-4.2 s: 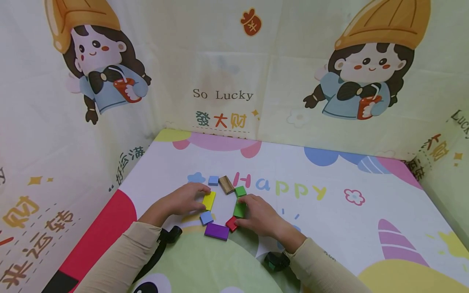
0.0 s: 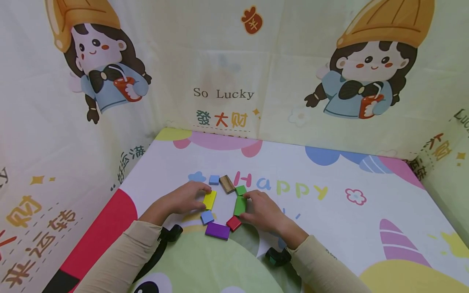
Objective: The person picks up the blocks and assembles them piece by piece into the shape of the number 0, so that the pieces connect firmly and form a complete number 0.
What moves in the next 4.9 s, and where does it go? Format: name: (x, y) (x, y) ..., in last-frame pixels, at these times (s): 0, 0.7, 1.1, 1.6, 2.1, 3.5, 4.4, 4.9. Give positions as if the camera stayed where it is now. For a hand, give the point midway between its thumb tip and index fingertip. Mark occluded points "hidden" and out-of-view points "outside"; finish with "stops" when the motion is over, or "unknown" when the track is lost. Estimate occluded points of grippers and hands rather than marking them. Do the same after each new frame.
left hand: (207, 202) (207, 199) (208, 195) (218, 189) (223, 184) (228, 183) (231, 176) (224, 174)

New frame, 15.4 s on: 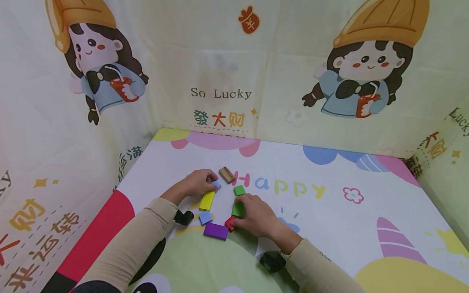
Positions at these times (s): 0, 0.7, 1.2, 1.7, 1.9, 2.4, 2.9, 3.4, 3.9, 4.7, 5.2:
left hand: (216, 185) (214, 185) (210, 193) (208, 201) (208, 205) stops
right hand: (232, 214) (232, 214) (232, 214) (232, 214) (232, 214) (232, 214) (232, 202) (231, 183) (228, 177) stops

